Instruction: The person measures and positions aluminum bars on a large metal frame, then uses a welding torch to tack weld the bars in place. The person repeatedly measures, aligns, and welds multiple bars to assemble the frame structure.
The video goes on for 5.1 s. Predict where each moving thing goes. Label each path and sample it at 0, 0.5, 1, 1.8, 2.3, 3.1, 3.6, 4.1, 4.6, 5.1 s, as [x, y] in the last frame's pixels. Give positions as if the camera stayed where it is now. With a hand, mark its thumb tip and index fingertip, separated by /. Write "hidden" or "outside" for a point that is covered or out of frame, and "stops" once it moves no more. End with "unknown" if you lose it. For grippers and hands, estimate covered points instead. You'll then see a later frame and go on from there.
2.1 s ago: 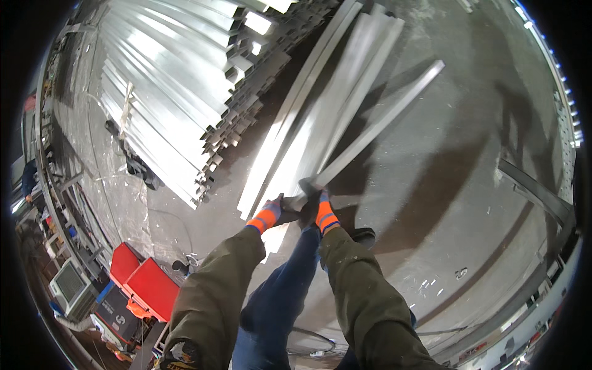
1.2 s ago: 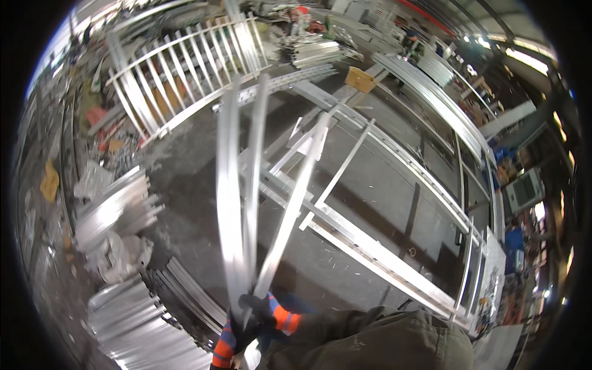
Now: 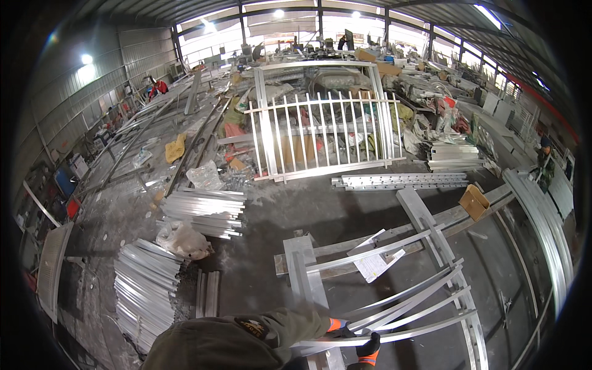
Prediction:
bundle of aluminum bars: [398, 306] [389, 294] [379, 272] [372, 273] stops
single aluminum bar: [402, 335] [410, 313] [404, 347] [243, 345] [264, 333] [266, 339] [267, 337] [267, 350] [304, 345] [290, 348]
left hand: [360, 338]/[360, 323] [348, 318]/[348, 301] [344, 298]/[345, 283] [271, 349]/[274, 346] [301, 350]/[304, 344] [315, 352]/[333, 346] [318, 352]/[332, 346] [319, 352]/[333, 349] [322, 354]/[339, 348] [320, 356]/[332, 352]
right hand: [376, 334]/[370, 333] [373, 332]/[378, 330] outside [193, 340]/[196, 344] [219, 310]/[221, 315] [216, 332]/[217, 336] [216, 332]/[221, 338] [222, 347]/[225, 351] [253, 349]/[262, 352] [205, 346]/[205, 349]

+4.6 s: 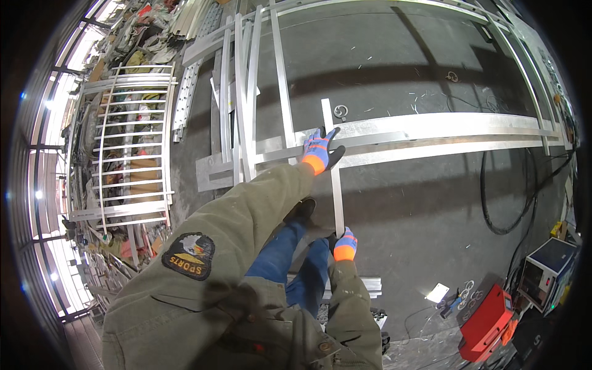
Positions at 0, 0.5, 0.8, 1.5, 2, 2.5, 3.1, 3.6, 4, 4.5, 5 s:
bundle of aluminum bars: [244, 99] [244, 99] [244, 99] [244, 99] [244, 99] [244, 99] [244, 99] [244, 99] [244, 99] [260, 74] [381, 8]
single aluminum bar: [335, 176] [341, 194] [329, 106] [335, 81] [331, 66] [333, 64] [333, 60] [336, 62] [328, 57] [313, 73] [313, 73]
left hand: [342, 150]/[336, 129] [345, 153]/[341, 139] [344, 155]/[343, 141] [347, 162]/[350, 151] [346, 164]/[353, 153] [343, 166]/[355, 153] [344, 164]/[356, 152] [344, 163]/[356, 151] [318, 150]/[314, 131] [257, 143]/[260, 144] [324, 146]/[340, 147]
right hand: [338, 238]/[343, 227] [339, 295]/[345, 295] [339, 204]/[353, 200] [330, 89]/[337, 91] [325, 65]/[328, 69] [330, 61]/[331, 67] [329, 58]/[330, 65] [331, 62]/[333, 67] [323, 61]/[335, 56] [252, 132]/[264, 136] [323, 128]/[340, 118]

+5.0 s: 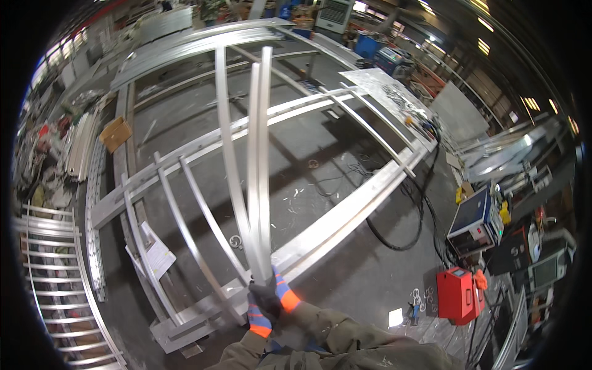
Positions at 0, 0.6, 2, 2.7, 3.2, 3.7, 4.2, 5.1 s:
bundle of aluminum bars: [254, 166] [425, 219] hidden hidden hidden hidden hidden hidden
long aluminum rail: [333, 244] [333, 244] [333, 244] [333, 244] [333, 244] [333, 244] [314, 263] [318, 258]
left hand: [252, 291]/[263, 286] [372, 283]/[371, 274] [448, 139]/[443, 133] [540, 162]/[539, 151] [535, 184]/[536, 172] [484, 217]/[485, 209] [265, 301]/[253, 307] [267, 313]/[258, 315]
right hand: [251, 285]/[256, 271] [410, 297]/[424, 286] [408, 132]/[410, 125] [475, 96]/[468, 77] [422, 87]/[410, 64] [380, 111]/[363, 87] [361, 222]/[355, 212] [360, 224]/[355, 211]

